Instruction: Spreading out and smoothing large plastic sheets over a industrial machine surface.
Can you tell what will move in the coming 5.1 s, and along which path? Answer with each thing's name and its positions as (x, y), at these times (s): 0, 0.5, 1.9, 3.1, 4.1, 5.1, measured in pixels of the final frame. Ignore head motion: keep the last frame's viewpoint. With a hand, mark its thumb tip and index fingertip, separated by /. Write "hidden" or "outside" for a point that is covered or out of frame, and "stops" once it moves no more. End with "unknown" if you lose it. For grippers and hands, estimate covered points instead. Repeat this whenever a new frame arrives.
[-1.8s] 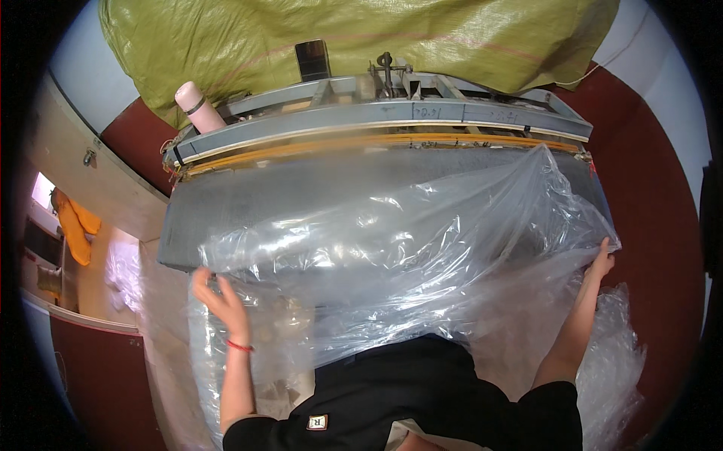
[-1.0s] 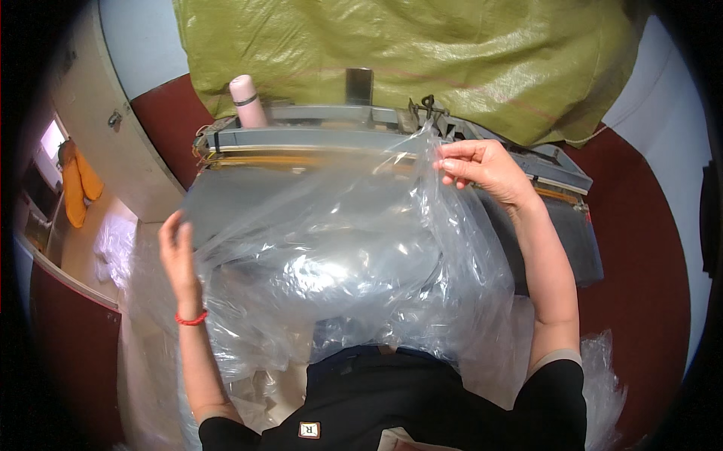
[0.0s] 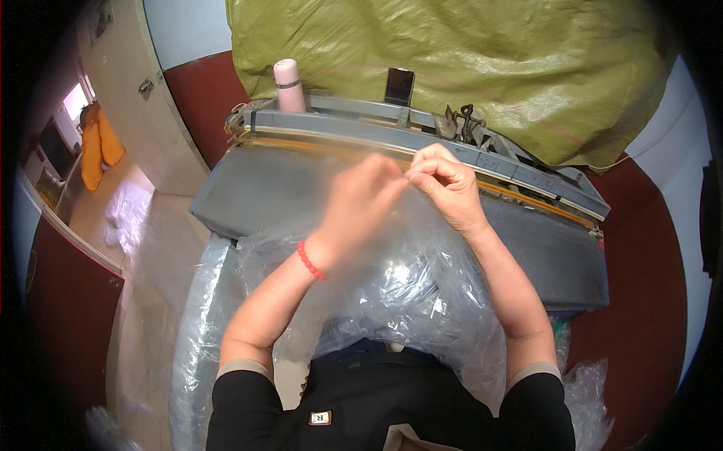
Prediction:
large clear plastic sheet: (395, 276) (438, 296) (445, 297) (492, 287) (407, 267) (414, 275)
left hand: (398, 183)/(395, 179) (295, 337)/(300, 337) (393, 180)/(394, 181) (489, 364)/(496, 362) (161, 150)/(155, 146) (336, 187)/(333, 176)
right hand: (411, 181)/(410, 163) (605, 269)/(604, 268) (602, 269)/(602, 275) (603, 269)/(603, 276) (602, 267)/(602, 272) (611, 277)/(608, 281)

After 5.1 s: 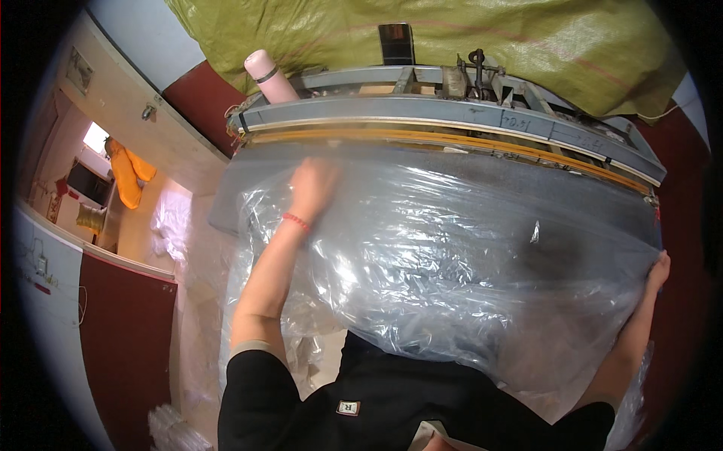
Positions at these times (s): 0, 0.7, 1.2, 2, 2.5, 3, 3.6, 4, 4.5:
large clear plastic sheet: (441, 259) (467, 245) (480, 224) (476, 239) (417, 288) (439, 284) (422, 297) (453, 284) (475, 280)
left hand: (337, 176)/(332, 164) (278, 146)/(283, 153) (280, 135)/(279, 141) (277, 162)/(278, 162) (276, 221)/(277, 215) (284, 294)/(284, 288) (217, 177)/(204, 165) (233, 176)/(226, 174) (519, 338)/(531, 311)
right hand: (660, 248)/(656, 251) (653, 209)/(652, 208) (631, 183)/(631, 188) (654, 213)/(654, 214) (383, 187)/(387, 156) (611, 213)/(611, 217) (665, 270)/(664, 274) (659, 264)/(660, 269) (658, 258)/(658, 262)

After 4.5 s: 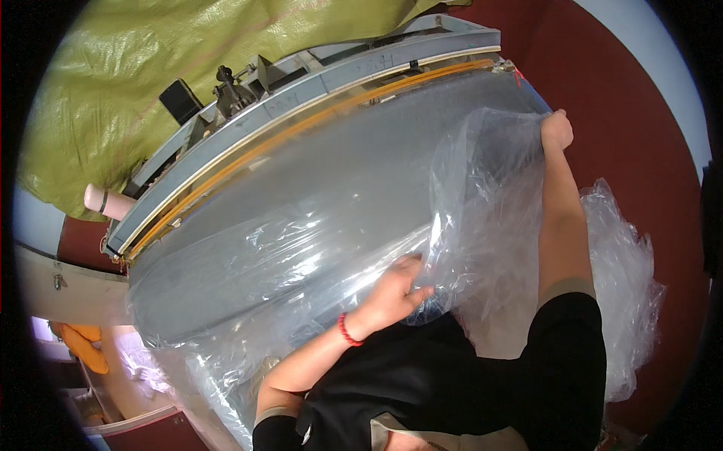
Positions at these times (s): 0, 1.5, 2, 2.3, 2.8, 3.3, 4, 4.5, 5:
large clear plastic sheet: (361, 254) (297, 283) (304, 280) (310, 277) (321, 271) (326, 264) (323, 212) (319, 221) (307, 256)
left hand: (426, 288)/(422, 256) (160, 316)/(138, 295) (161, 274)/(156, 269) (200, 299)/(185, 279) (195, 251)/(191, 253) (192, 248)/(188, 250) (145, 240)/(147, 247) (139, 246)/(143, 247) (154, 270)/(154, 268)
right hand: (557, 115)/(560, 118) (556, 112)/(561, 115) (558, 114)/(563, 116) (556, 111)/(561, 114) (570, 111)/(567, 114) (583, 108)/(576, 110) (486, 62)/(489, 67) (495, 62)/(497, 65) (556, 89)/(557, 89)

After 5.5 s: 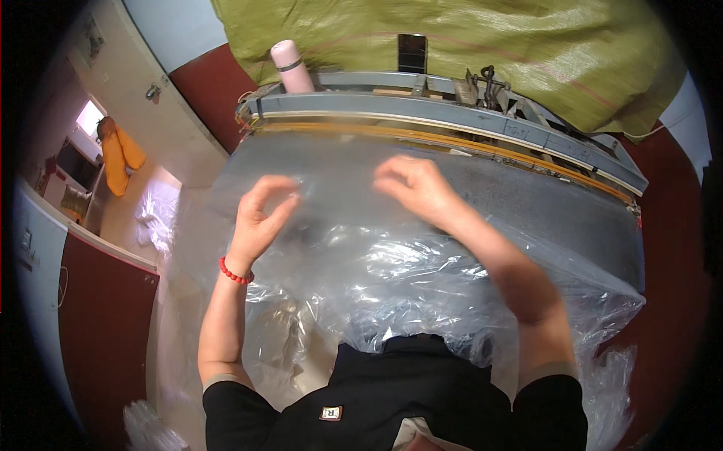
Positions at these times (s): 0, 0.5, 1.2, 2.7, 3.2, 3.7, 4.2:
large clear plastic sheet: (424, 276) (433, 288) (469, 260) (477, 272) (462, 263) (447, 258) (441, 252)
left hand: (291, 198)/(291, 191) (248, 272)/(251, 267) (253, 163)/(245, 155) (452, 356)/(468, 317) (416, 264)/(422, 238) (323, 204)/(318, 205) (349, 157)/(346, 150)
right hand: (380, 190)/(383, 176) (646, 246)/(645, 249) (643, 271)/(645, 275) (643, 263)/(645, 266) (643, 262)/(644, 265) (645, 267)/(646, 270) (644, 268)/(646, 271)

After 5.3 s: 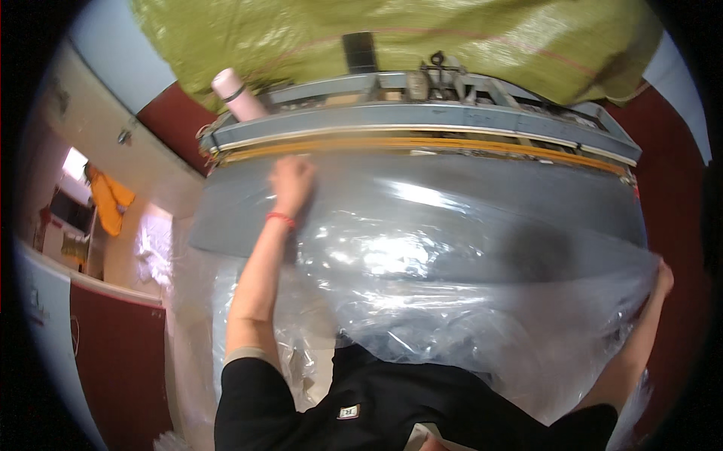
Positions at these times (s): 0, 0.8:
large clear plastic sheet: (435, 271) (455, 223)
left hand: (310, 165)/(304, 167) (243, 155)/(244, 164)
right hand: (663, 257)/(661, 259) (616, 170)/(617, 176)

